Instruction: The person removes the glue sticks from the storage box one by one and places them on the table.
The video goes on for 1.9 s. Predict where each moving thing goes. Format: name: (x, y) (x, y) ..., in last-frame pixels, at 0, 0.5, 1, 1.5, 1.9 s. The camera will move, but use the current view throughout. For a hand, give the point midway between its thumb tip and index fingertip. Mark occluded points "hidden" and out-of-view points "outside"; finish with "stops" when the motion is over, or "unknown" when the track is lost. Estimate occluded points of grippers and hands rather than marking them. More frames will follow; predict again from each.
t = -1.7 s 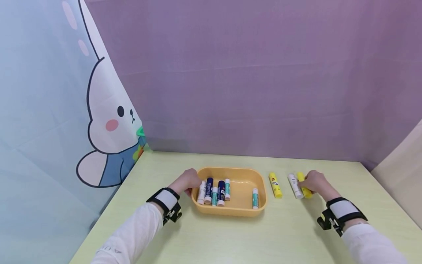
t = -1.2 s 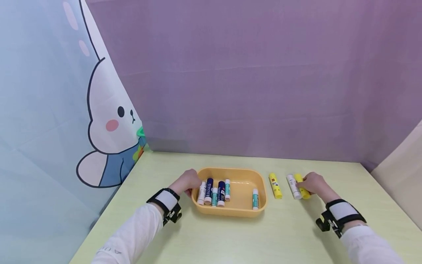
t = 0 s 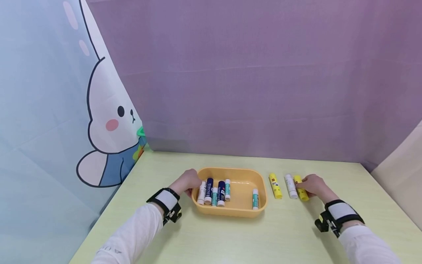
right hand: (301, 185) (299, 186) (298, 186) (299, 184) (299, 174)

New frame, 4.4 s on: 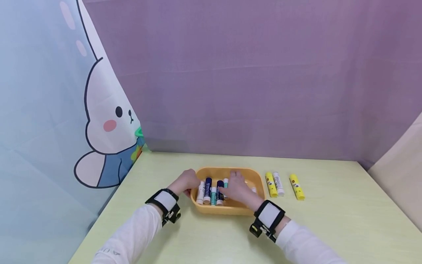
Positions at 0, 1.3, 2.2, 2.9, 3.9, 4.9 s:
teal and white glue stick: (226, 186) (226, 184) (227, 185) (230, 185) (252, 166) (303, 174)
right hand: (224, 179) (220, 193) (225, 189) (225, 186) (248, 167) (300, 173)

